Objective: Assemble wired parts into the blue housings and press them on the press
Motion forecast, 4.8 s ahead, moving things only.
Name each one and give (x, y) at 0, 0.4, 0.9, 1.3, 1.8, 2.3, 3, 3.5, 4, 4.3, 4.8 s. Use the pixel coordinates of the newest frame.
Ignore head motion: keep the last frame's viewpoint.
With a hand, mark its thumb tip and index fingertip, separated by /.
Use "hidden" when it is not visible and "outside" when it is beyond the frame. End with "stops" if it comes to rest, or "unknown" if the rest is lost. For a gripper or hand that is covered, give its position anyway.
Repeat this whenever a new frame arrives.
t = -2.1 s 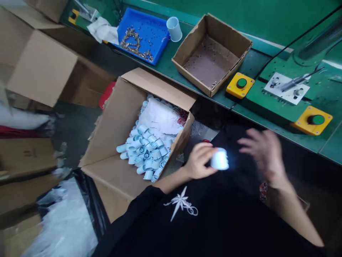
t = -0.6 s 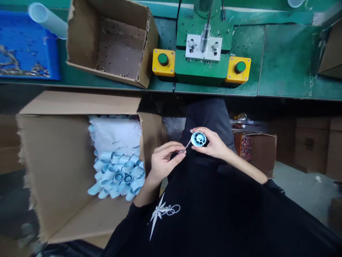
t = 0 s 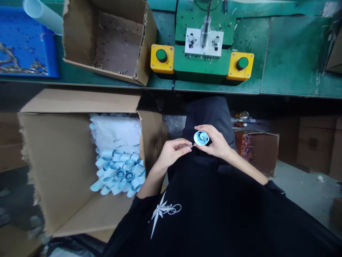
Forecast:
light blue plastic housing: (201, 138) (201, 140) (199, 142) (200, 141) (200, 143) (197, 145) (214, 126) (238, 95) (214, 7) (209, 17) (210, 16)
small red wired part: (190, 146) (189, 144) (183, 143) (194, 142) hidden hidden (215, 126) (239, 93) outside (211, 9) hidden
left hand: (191, 149)/(192, 146) (189, 146)/(191, 143) (191, 141)/(192, 142) (197, 143)/(201, 140) (200, 141)/(200, 144) (204, 144)/(198, 128) (119, 68)/(114, 64) (122, 73)/(119, 73) unknown
right hand: (195, 145)/(195, 131) (195, 145)/(193, 132) (195, 145)/(191, 135) (195, 145)/(190, 134) (194, 147)/(190, 135) (193, 145)/(189, 138) (206, 130)/(209, 118) (221, 100)/(236, 79) (194, 9)/outside (194, 30)/outside (244, 62)/(242, 66)

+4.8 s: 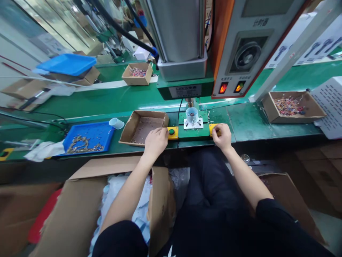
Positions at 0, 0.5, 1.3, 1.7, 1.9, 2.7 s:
left hand: (167, 133)/(168, 134) (172, 132)/(172, 134) (189, 114)/(189, 115) (191, 112)/(189, 112) (193, 113)/(190, 114) (171, 133)/(173, 134)

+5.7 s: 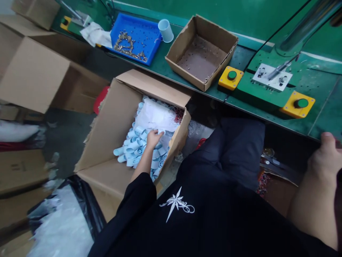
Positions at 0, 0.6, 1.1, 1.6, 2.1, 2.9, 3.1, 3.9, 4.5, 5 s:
light blue plastic housing: hidden (188, 140) (231, 162) (218, 178) (242, 193) (222, 176) (224, 181) (240, 179) (247, 191) (246, 186)
small red wired part: hidden hidden (213, 167) (214, 168) (214, 158) (216, 165) (217, 167) (225, 160) (223, 161) (222, 156)
left hand: (165, 132)/(161, 135) (182, 144)/(180, 142) (215, 153)/(218, 159) (222, 165)/(230, 161) (209, 155)/(211, 160) (225, 171)/(224, 171) (220, 172)/(219, 171) (221, 158)/(223, 158) (220, 163)/(224, 160) (219, 156)/(222, 154)

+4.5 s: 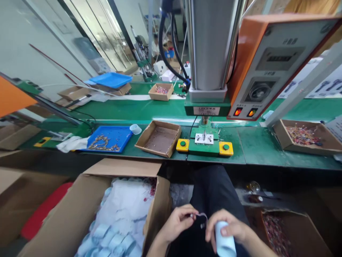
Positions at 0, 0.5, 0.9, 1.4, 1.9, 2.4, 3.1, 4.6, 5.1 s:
light blue plastic housing: (225, 239) (220, 233) (215, 208) (216, 227) (215, 210) (215, 203) (214, 194) (220, 205) (218, 206)
small red wired part: (199, 216) (196, 210) (193, 207) (197, 210) (200, 205) (203, 202) (201, 205) (212, 220) (213, 219)
left hand: (195, 219)/(201, 215) (191, 212)/(197, 208) (189, 212)/(192, 205) (197, 216)/(200, 208) (194, 206)/(191, 215) (196, 206)/(196, 216) (196, 205)/(192, 213) (211, 219)/(209, 236) (214, 219)/(211, 234)
right hand: (222, 229)/(206, 229) (219, 240)/(202, 226) (219, 213)/(209, 202) (210, 215)/(204, 217) (210, 206)/(208, 208) (211, 196)/(211, 196) (212, 205)/(210, 204) (216, 216)/(214, 198) (214, 216)/(213, 201)

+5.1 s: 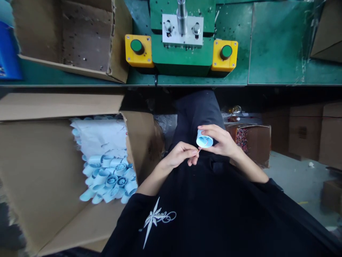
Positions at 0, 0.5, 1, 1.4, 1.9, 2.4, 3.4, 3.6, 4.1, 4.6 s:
light blue plastic housing: (205, 139) (204, 140) (200, 143) (198, 142) (196, 142) (196, 143) (203, 101) outside outside outside
small red wired part: (198, 151) (195, 148) (186, 149) (188, 147) hidden hidden (204, 102) (219, 15) outside hidden
left hand: (200, 152)/(196, 160) (197, 147)/(194, 154) (188, 147)/(187, 155) (190, 141)/(189, 147) (195, 143)/(194, 143) (197, 143)/(196, 145) (104, 60)/(112, 61) (70, 44)/(74, 43) (80, 55)/(88, 55) (139, 28)/(145, 38)
right hand: (200, 148)/(199, 136) (199, 148)/(197, 137) (197, 148)/(192, 138) (195, 147)/(191, 138) (194, 145)/(190, 135) (192, 148)/(189, 137) (195, 114)/(198, 89) (198, 50)/outside outside outside

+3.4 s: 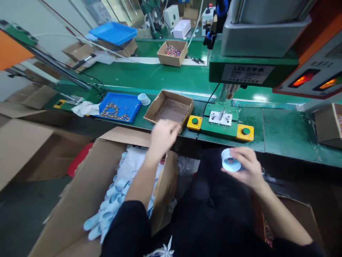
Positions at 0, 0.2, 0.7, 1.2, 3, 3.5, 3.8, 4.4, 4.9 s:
light blue plastic housing: (231, 161) (243, 126) (232, 107) (233, 105) (239, 114) stops
small red wired part: (230, 161) (241, 126) (227, 108) hidden hidden hidden hidden hidden hidden
left hand: (181, 128)/(182, 127) (165, 116)/(165, 115) (164, 119)/(166, 119) (201, 119)/(200, 120) unknown
right hand: (223, 167)/(228, 153) (230, 135)/(242, 116) (219, 112)/(229, 99) (218, 107)/(231, 106) (240, 138)/(242, 134) (242, 136)/(242, 133) (241, 136)/(240, 132) stops

